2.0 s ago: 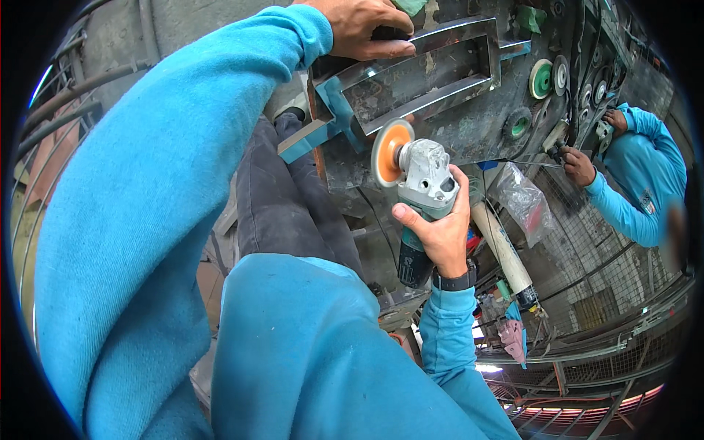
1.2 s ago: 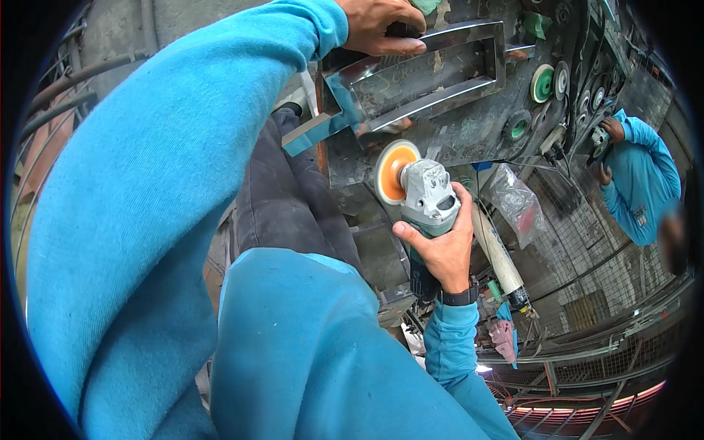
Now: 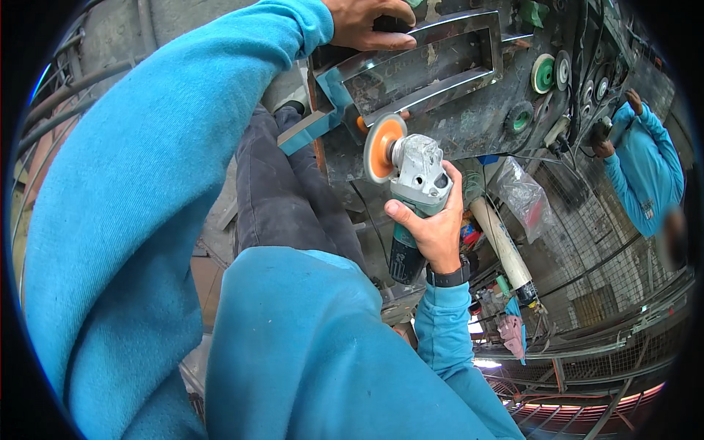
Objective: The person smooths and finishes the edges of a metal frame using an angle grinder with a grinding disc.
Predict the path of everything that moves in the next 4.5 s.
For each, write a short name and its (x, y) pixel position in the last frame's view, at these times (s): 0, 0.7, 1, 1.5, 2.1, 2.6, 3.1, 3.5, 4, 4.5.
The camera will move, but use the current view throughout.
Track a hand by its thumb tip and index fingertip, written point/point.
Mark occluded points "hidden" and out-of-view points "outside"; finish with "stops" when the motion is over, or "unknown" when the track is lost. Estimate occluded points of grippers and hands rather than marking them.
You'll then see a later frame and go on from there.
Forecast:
angle grinder with orange disc: (416, 194) (409, 209) (409, 200) (411, 197) (422, 191) (464, 168) (455, 171) (480, 148) (396, 194) (480, 152)
right hand: (386, 206)/(437, 161) (379, 225)/(431, 178) (376, 215)/(430, 168) (379, 210)/(431, 166) (390, 204)/(446, 161) (429, 175)/(488, 145) (423, 182)/(482, 144) (447, 155)/(504, 130) (366, 215)/(422, 167) (449, 151)/(503, 131)

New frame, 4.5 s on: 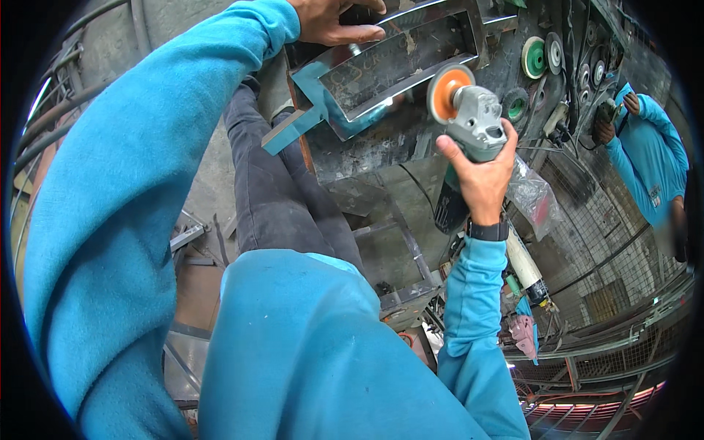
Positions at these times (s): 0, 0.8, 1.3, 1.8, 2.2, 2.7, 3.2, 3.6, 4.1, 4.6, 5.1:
angle grinder with orange disc: (472, 141) (380, 192) (474, 140) (453, 153) (387, 187) (341, 229) (348, 223) (358, 215) (362, 212) (368, 207) (367, 190)
right hand: (438, 140)/(496, 118) (347, 214)/(405, 163) (441, 142)/(498, 116) (421, 161)/(480, 127) (354, 208)/(412, 162) (310, 234)/(367, 194) (325, 219)/(372, 195) (330, 209)/(385, 187) (330, 208)/(390, 182) (332, 209)/(398, 177) (335, 212)/(399, 163)

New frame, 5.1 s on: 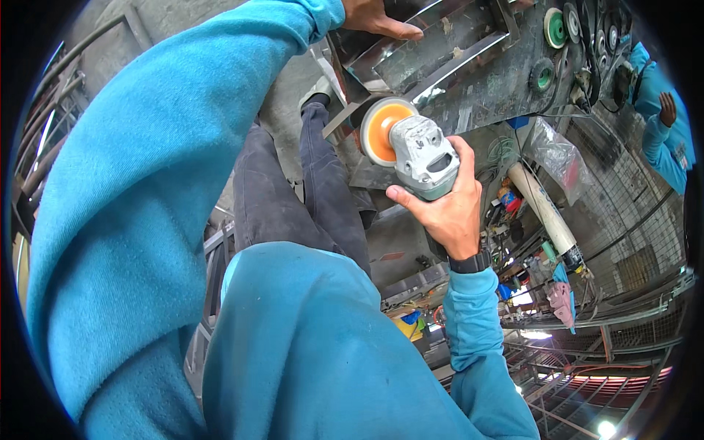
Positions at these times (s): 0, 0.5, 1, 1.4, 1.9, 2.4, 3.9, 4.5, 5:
angle grinder with orange disc: (422, 166) (441, 174) (442, 177) (448, 175) (452, 168) (451, 165) (438, 224) (398, 275) (395, 271)
green polishing compound block: hidden hidden hidden hidden hidden hidden outside outside (307, 11)
left hand: (412, 34)/outside (411, 33)/outside (411, 34)/outside (410, 35)/outside (409, 36)/outside (404, 37)/outside (396, 23)/outside outside outside
right hand: (394, 190)/(449, 138) (408, 192)/(460, 147) (410, 185)/(460, 145) (418, 180)/(466, 142) (425, 171)/(471, 136) (430, 167)/(467, 134) (431, 226)/(448, 195) (401, 276)/(415, 252) (425, 276)/(408, 247)

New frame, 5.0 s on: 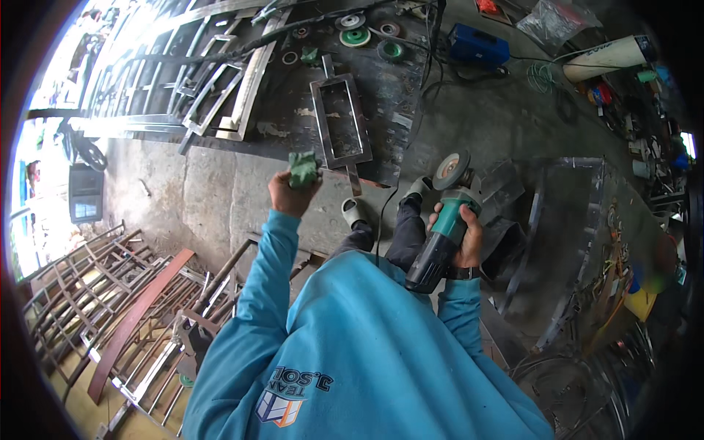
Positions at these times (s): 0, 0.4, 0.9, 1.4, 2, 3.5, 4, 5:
angle grinder with orange disc: (447, 223) (429, 207) (421, 223) (410, 216) (418, 213) (470, 237) (485, 222) (403, 177)
green polishing compound block: (303, 170) (296, 184) (339, 182) (376, 177) (388, 185) (284, 134) (295, 119) (295, 119)
left hand: (286, 170)/(303, 158) (271, 181)/(297, 166) (316, 169)/(337, 150) (363, 170)/(375, 148) (382, 185)/(385, 164) (291, 134)/(280, 122) (319, 122)/(288, 110) (330, 121)/(319, 118)
right hand: (465, 206)/(444, 204) (456, 193)/(423, 188) (423, 202)/(425, 191) (400, 211)/(431, 182) (405, 208)/(436, 181) (494, 231)/(464, 220) (506, 195)/(482, 209) (386, 192)/(407, 152)

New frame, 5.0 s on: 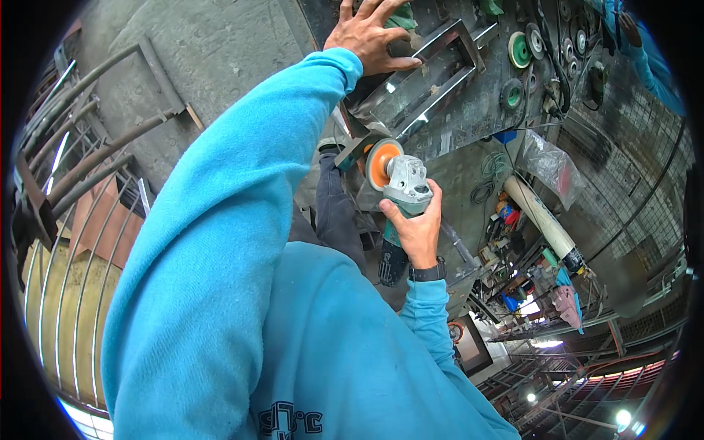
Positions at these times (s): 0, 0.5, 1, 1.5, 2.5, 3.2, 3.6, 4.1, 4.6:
angle grinder with orange disc: (404, 203) (410, 201) (416, 199) (416, 199) (430, 183) (426, 189) (430, 193) (432, 192) (432, 203)
left hand: (410, 61)/(403, 40) (409, 64)/(398, 40) (409, 63)/(396, 38) (406, 60)/(397, 31) (409, 52)/(397, 23) (414, 56)/(402, 21) unknown

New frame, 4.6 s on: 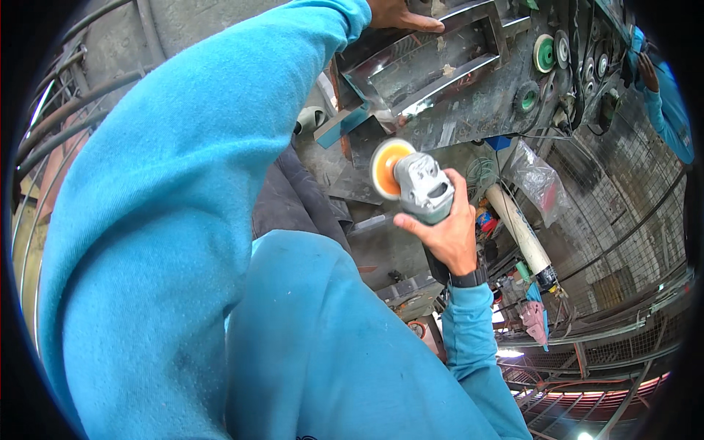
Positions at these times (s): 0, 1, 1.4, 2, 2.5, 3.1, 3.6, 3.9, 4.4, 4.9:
angle grinder with orange disc: (425, 198) (440, 175) (451, 158) (437, 205) (425, 206) (428, 196) (441, 186) (434, 191) (450, 175) (407, 230)
left hand: (432, 26)/outside (426, 15)/outside (422, 14)/outside (428, 22)/outside (397, 72)/(429, 59) (398, 75)/(429, 59) (398, 73)/(430, 56) (397, 73)/(428, 55) (391, 62)/(423, 54) (358, 61)/(413, 55)
right hand: (399, 216)/(444, 170) (412, 197)/(458, 147) (421, 177)/(472, 133) (409, 224)/(456, 179) (399, 218)/(442, 182) (401, 207)/(444, 174) (411, 196)/(457, 165) (408, 200)/(454, 166) (421, 184)/(466, 155) (380, 237)/(426, 210)

